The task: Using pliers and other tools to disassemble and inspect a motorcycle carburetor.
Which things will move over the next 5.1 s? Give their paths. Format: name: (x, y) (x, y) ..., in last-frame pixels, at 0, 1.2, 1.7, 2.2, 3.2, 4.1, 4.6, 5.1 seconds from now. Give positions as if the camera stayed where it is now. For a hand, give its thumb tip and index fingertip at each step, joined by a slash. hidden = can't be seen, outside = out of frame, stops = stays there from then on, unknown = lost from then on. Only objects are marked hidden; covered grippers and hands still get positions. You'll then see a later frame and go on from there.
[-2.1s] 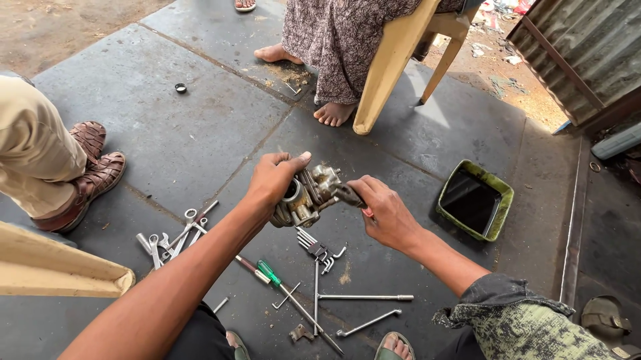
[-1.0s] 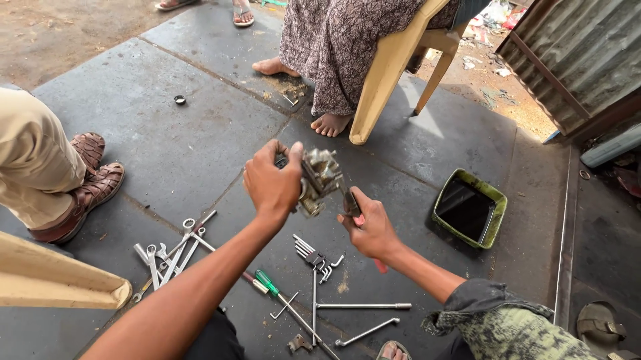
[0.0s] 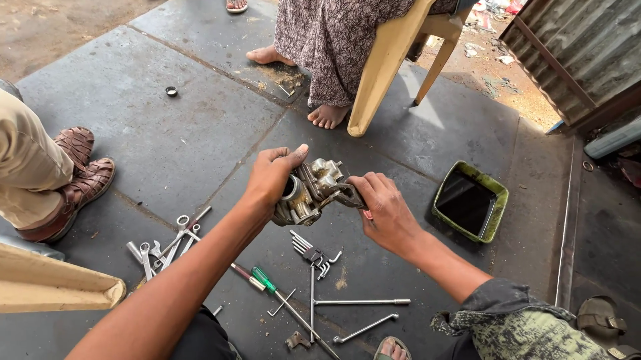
metal motorcycle carburetor: (303, 191) (310, 171) (307, 181) (300, 180) (308, 192) (317, 177) (352, 193) (337, 185)
red-handled pliers: (363, 207) (357, 212) (357, 211) (354, 204) (346, 312) stops
left hand: (306, 148)/(298, 169) (302, 132)/(287, 154) (301, 140)/(289, 163) (294, 136)/(281, 161) (282, 136)/(287, 162) (287, 133)/(284, 158) (328, 180)/(310, 191) (308, 142)/(318, 157)
right hand: (361, 206)/(349, 181) (341, 211)/(350, 203) (351, 210)/(360, 209) (347, 206)/(351, 192) (320, 243)/(337, 196) (326, 209)/(349, 182) (384, 147)/(371, 161) (358, 165)/(349, 182)

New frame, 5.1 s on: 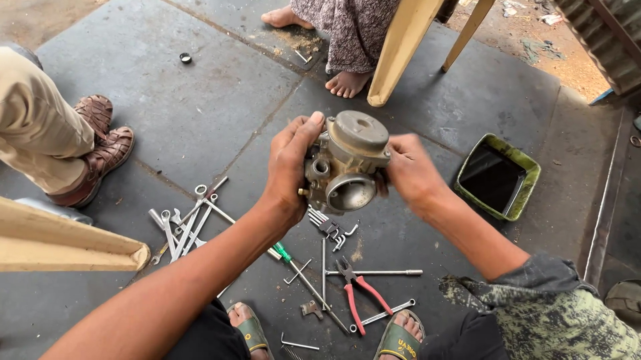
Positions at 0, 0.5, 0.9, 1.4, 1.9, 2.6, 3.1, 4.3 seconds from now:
metal motorcycle carburetor: (347, 163) (338, 176) (330, 180) (330, 178) (359, 184) (345, 164) (342, 158) (349, 153)
left hand: (314, 116)/(325, 133) (324, 123)/(329, 143) (317, 118)/(320, 139) (320, 119)/(317, 139) (347, 148)/(351, 142) (324, 120)/(334, 145) (313, 115)/(327, 135) (334, 114)/(330, 122)
right hand: (369, 141)/(359, 160) (361, 190)/(352, 105) (356, 182)/(340, 124) (356, 180)/(340, 124) (369, 186)/(355, 133) (381, 154)/(375, 140) (362, 188)/(363, 130) (375, 158)/(372, 130)

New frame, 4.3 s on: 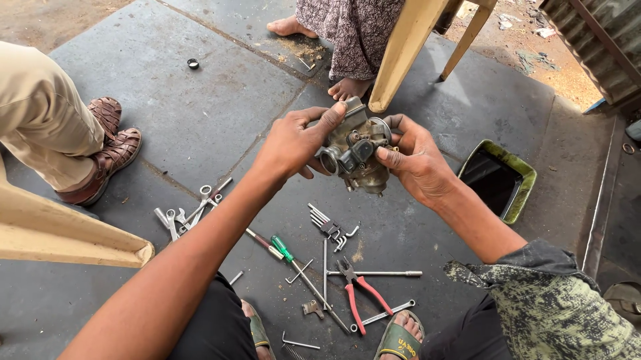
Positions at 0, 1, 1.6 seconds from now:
left hand: (343, 108)/(337, 118) (332, 96)/(336, 116) (340, 97)/(340, 113)
right hand: (381, 151)/(379, 126) (361, 155)/(375, 115) (361, 153)/(379, 112)

